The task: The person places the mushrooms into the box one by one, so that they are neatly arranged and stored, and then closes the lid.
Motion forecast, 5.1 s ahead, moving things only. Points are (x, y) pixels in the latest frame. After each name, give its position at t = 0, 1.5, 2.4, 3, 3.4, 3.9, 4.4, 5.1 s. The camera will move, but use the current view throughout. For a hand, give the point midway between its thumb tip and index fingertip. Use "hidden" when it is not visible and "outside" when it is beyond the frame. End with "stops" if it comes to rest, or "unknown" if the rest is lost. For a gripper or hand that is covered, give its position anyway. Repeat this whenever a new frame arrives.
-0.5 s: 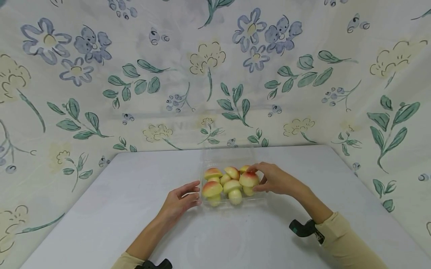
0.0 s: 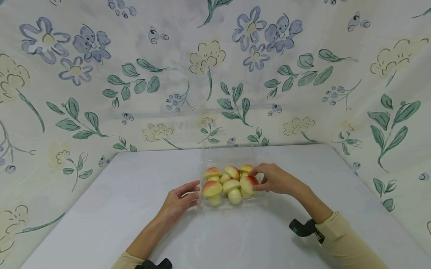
right hand: (240, 182) (244, 168) (246, 156) (244, 156) (243, 153) (243, 149) (243, 144) (247, 138)

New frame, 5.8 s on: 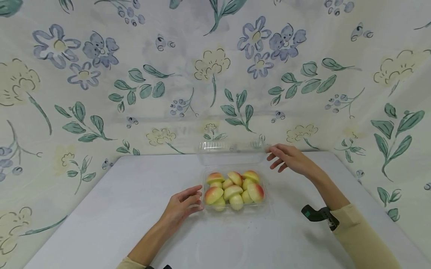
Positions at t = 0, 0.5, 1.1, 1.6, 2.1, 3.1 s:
right hand: (256, 151) (257, 168) (256, 185) (255, 183) stops

